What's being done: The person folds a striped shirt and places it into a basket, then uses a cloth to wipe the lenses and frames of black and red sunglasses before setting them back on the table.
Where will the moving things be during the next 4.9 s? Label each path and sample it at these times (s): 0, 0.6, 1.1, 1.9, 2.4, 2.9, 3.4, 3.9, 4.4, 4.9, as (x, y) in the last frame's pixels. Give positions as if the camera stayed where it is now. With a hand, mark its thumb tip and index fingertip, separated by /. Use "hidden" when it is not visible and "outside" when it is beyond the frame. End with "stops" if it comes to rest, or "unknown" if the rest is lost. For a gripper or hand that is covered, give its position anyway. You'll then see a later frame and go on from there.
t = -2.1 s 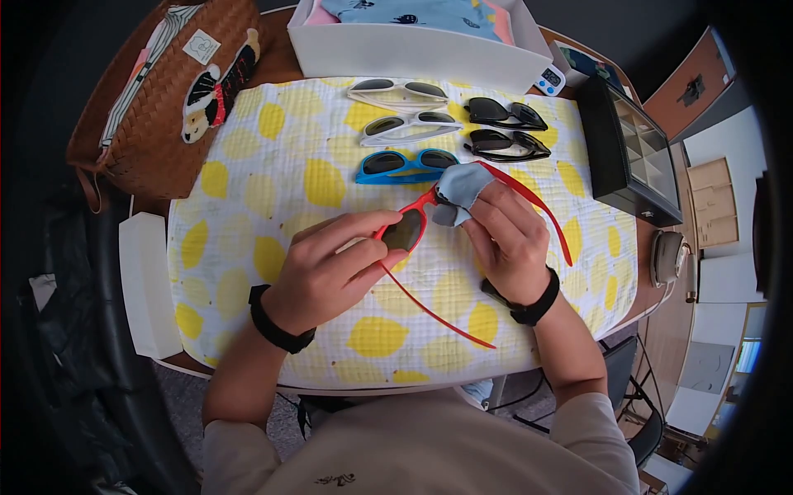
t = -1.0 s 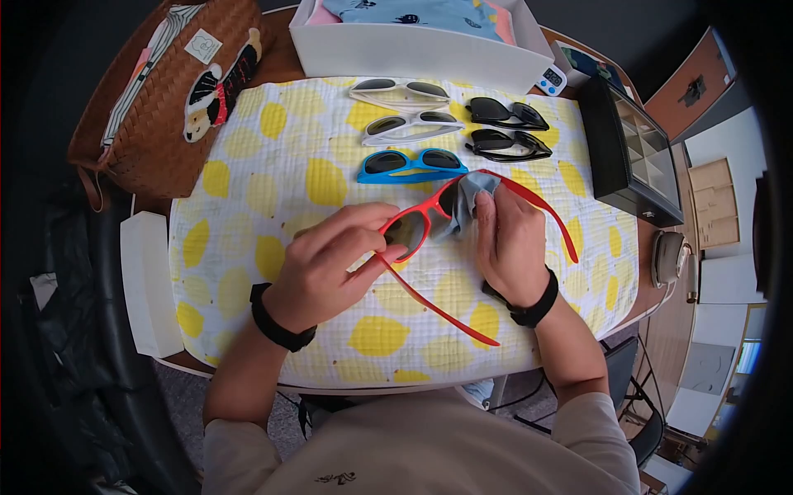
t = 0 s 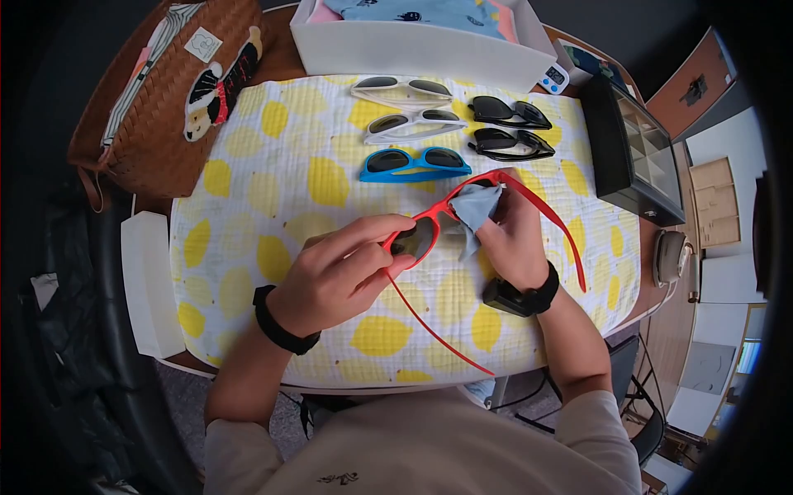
light blue cleaning cloth: (476, 210) (493, 205) (491, 214) (507, 203) (507, 201) (500, 203) (502, 204) (496, 203) hidden hidden
left hand: (403, 262)/(377, 264) (407, 267)/(382, 258) (401, 266)/(391, 253) (405, 262)/(389, 249) (404, 256)/(392, 230) (401, 252)/(385, 234) (393, 249)/(386, 229) unknown
right hand: (459, 203)/(479, 188) (483, 197)/(473, 201) (471, 210)/(472, 194) (495, 189)/(487, 172) (493, 188)/(487, 173) (475, 202)/(481, 177) (478, 196)/(481, 180) (482, 188)/(477, 185) (477, 196)/(477, 191) (477, 192)/(474, 186)

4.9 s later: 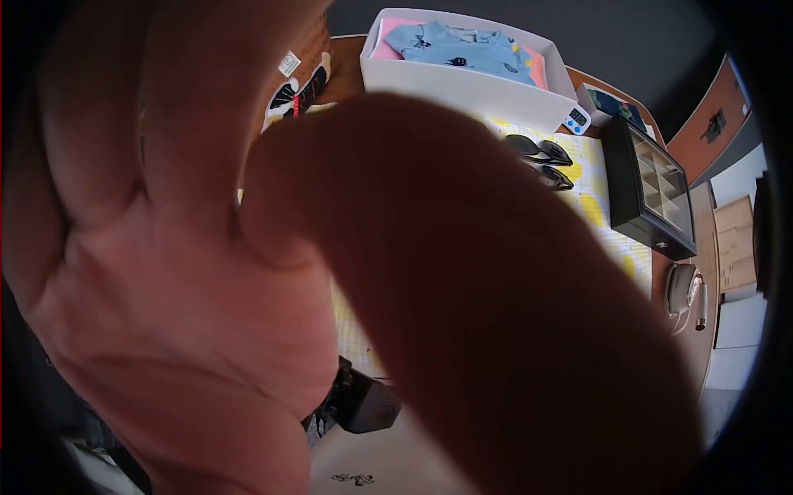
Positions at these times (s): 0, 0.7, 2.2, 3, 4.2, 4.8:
red sunglasses: (471, 223) (471, 223) (458, 231) (463, 231) (447, 187) (448, 186)
light blue cleaning cloth: hidden (518, 221) (503, 224) (496, 253) (427, 209) (456, 211)
right hand: (504, 211)/(502, 208) (506, 216)/(504, 206) (496, 223)/(500, 224) (507, 266)/(506, 245) (456, 263)/(428, 224) (469, 232)/(471, 220)

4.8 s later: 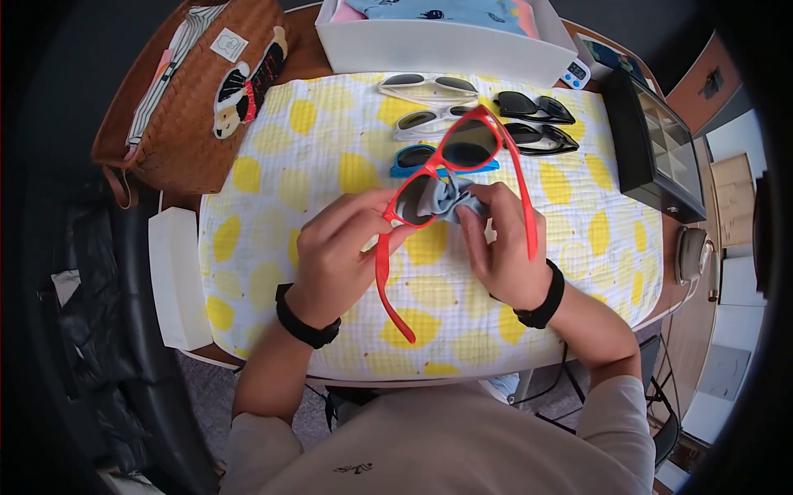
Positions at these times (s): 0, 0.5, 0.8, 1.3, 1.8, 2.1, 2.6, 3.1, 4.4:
red sunglasses: (435, 165) (448, 174) (454, 182) (460, 207) (452, 254) (448, 257) (437, 232) (451, 233) (536, 185)
light blue cleaning cloth: (447, 198) (456, 210) (406, 199) (489, 223) (491, 221) (497, 231) (564, 216) (568, 197) (568, 197)
left hand: (404, 230)/(379, 226) (416, 244)/(390, 238) (417, 254)/(392, 246) (416, 259)/(407, 247) (423, 291)/(396, 273) (426, 283)/(392, 268) (418, 245)/(396, 234) (423, 248)/(417, 227) (189, 307)/(147, 287)
right hand: (465, 215)/(467, 202) (463, 214)/(450, 199) (452, 243)/(425, 231) (508, 196)/(496, 165) (506, 254)/(464, 209) (512, 262)/(486, 217) (574, 223)/(572, 195) (488, 287)/(481, 253) (546, 213)/(550, 212)

